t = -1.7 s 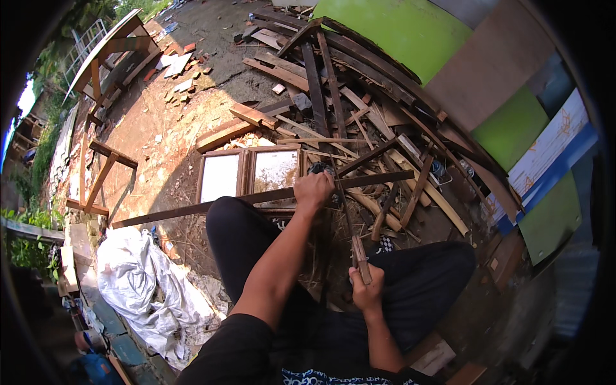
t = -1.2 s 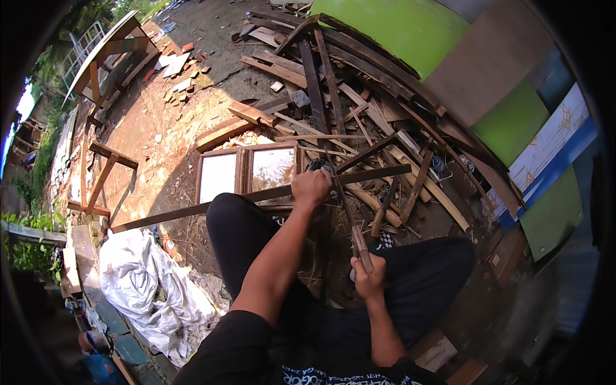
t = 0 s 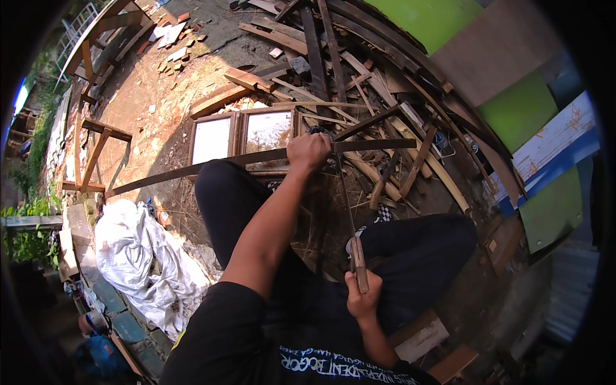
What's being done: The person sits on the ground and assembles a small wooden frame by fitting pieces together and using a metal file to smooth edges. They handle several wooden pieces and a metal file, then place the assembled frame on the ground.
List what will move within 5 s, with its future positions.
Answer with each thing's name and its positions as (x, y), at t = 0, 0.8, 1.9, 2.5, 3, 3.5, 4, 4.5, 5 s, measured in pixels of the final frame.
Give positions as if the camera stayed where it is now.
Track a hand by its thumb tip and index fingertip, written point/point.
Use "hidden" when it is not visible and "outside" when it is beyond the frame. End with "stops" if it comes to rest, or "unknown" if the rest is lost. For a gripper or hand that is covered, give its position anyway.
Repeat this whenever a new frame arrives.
hand saw with wooden handle: (351, 226) (342, 169) (354, 215) (351, 200) (342, 183) (339, 168) (345, 193) (346, 182) (343, 167)
left hand: (323, 134)/(316, 146) (325, 138)/(319, 152) (320, 137)/(316, 149) (322, 138)/(318, 150) (323, 148)/(320, 157) (324, 137)/(316, 150) stops
right hand: (347, 266)/(350, 275) (358, 211)/(348, 230) (367, 257)/(361, 279) (369, 237)/(361, 260) (353, 223)/(345, 244) (355, 208)/(345, 227) (359, 232)/(350, 251) (363, 222)/(354, 242) (361, 207)/(352, 227)

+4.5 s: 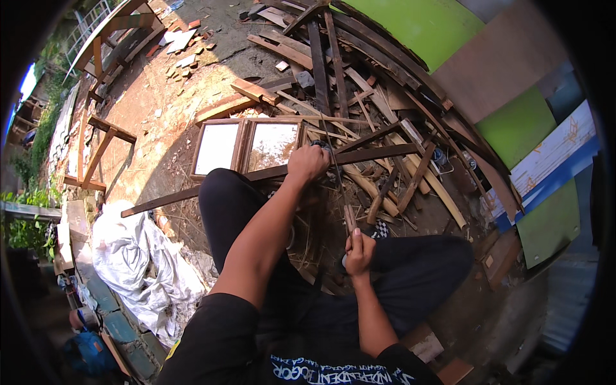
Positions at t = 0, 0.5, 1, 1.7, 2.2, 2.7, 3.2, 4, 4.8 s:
hand saw with wooden handle: (344, 194) (341, 179) (340, 176) (351, 224) (353, 222) (345, 196) (346, 199) (353, 229) (339, 168)
right hand: (359, 234)/(350, 253) (358, 218)/(348, 238) (359, 213)/(348, 235) (368, 261)/(355, 280) (368, 258)/(356, 280) (362, 234)/(353, 255) (364, 239)/(354, 260) (369, 264)/(357, 287) (359, 196)/(350, 220)

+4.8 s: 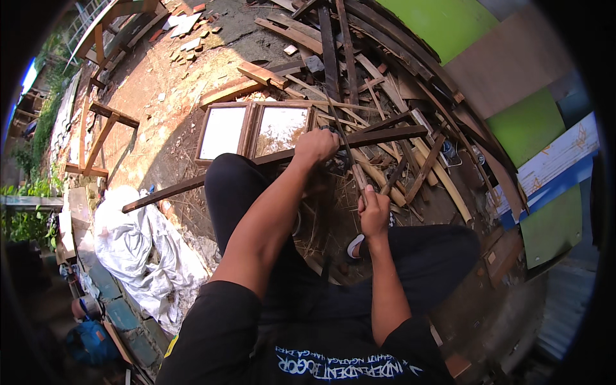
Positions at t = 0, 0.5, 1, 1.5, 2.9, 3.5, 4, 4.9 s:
hand saw with wooden handle: (350, 156) (347, 164) (351, 166) (354, 167) (354, 173) (348, 161) (351, 166) (361, 213)
right hand: (369, 185)/(359, 210) (365, 203)/(354, 224) (367, 206)/(355, 227) (371, 206)/(360, 229) (370, 217)/(360, 240) (362, 194)/(352, 217) (368, 198)/(355, 217) (362, 253)/(363, 264)

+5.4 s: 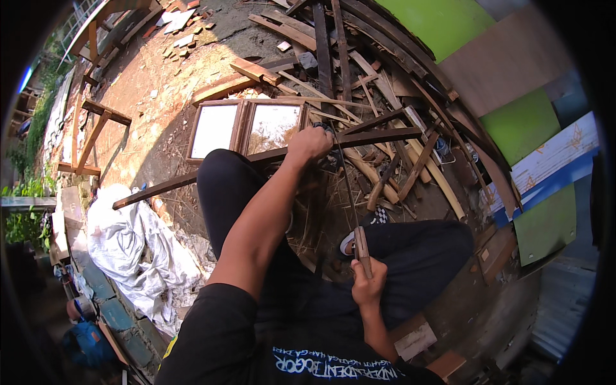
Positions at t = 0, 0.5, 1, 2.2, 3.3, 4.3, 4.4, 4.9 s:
hand saw with wooden handle: (355, 212) (353, 206) (353, 199) (371, 173) (369, 180) (359, 186) (359, 184) (365, 182)
long dark wooden strip: (268, 156) (265, 157) (266, 157) (257, 159) (264, 185) stops
short square wooden stick: (319, 221) (319, 221) (319, 221) (319, 221) (319, 221) (312, 195) (312, 193) (315, 181)
left hand: (328, 132)/(317, 138) (329, 135)/(320, 143) (330, 134)/(321, 143) (329, 138)/(319, 149) (315, 127)/(309, 130) (328, 179)/(324, 175) (327, 176)/(323, 173) (321, 175)/(314, 165)
right hand: (355, 254)/(358, 266) (355, 251)/(359, 263) (356, 245)/(356, 255) (368, 212)/(367, 223) (358, 200)/(357, 211) (346, 214)/(350, 215) (346, 213)/(350, 214) (369, 200)/(382, 199)

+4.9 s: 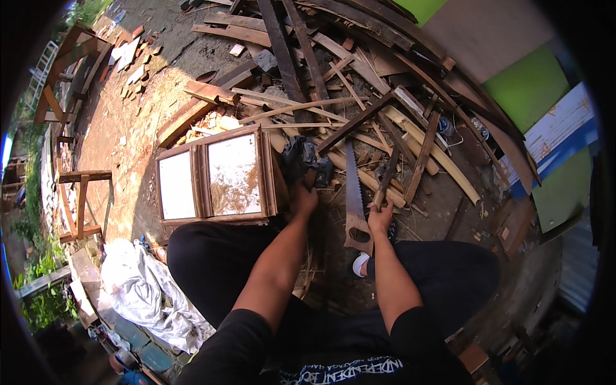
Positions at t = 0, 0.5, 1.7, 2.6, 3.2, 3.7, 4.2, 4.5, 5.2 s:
machete with dark blade: (389, 174) (391, 189) (547, 349) hidden (559, 298) (543, 323) (533, 328) (528, 330) (541, 294)
short square wooden stick: (306, 197) (316, 209) hidden (536, 313) (511, 270) (506, 271) (503, 282) (503, 282) (492, 337)
left hand: (312, 188)/(302, 177) (317, 186)/(312, 180) (518, 347)/(549, 347) (523, 298)/(538, 265) (500, 272)/(505, 252) (484, 267)/(501, 257) (481, 275)/(487, 269) (481, 272)/(484, 267) (478, 331)/(479, 300)
right hand: (371, 205)/(385, 198) (373, 204)/(373, 211) (508, 342)/(502, 321) (507, 358)/(524, 335) (504, 314)/(521, 299) (495, 320)/(510, 310) (485, 323)/(501, 311) (485, 319)/(504, 311) (504, 302)/(520, 293)

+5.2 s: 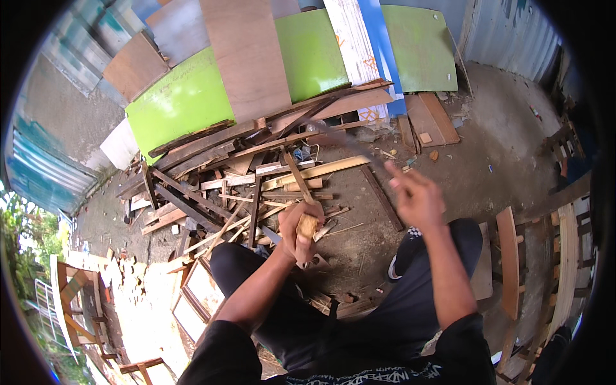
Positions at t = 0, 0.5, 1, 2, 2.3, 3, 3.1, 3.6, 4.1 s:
machete with dark blade: (356, 149) (331, 160) (285, 228) (289, 220) (288, 224) (287, 220) (288, 220) (291, 221) (297, 216)
short square wooden stick: (307, 227) (315, 215) (320, 215) (324, 213) (327, 212) (325, 214) (326, 214) (325, 206) (312, 201)
left hand: (307, 235)/(318, 220) (320, 224)/(317, 206) (327, 227)/(320, 210) (338, 249)/(328, 222) (343, 244)/(327, 207) (340, 238)/(325, 212) (341, 238)/(326, 212) (327, 240)/(327, 201) (317, 231)/(313, 198)
right hand: (394, 184)/(391, 163) (383, 206)/(380, 182) (349, 245)/(335, 227) (355, 238)/(338, 218) (356, 240)/(342, 223) (353, 240)/(337, 219) (355, 240)/(338, 220) (359, 239)/(344, 220) (364, 236)/(349, 216)

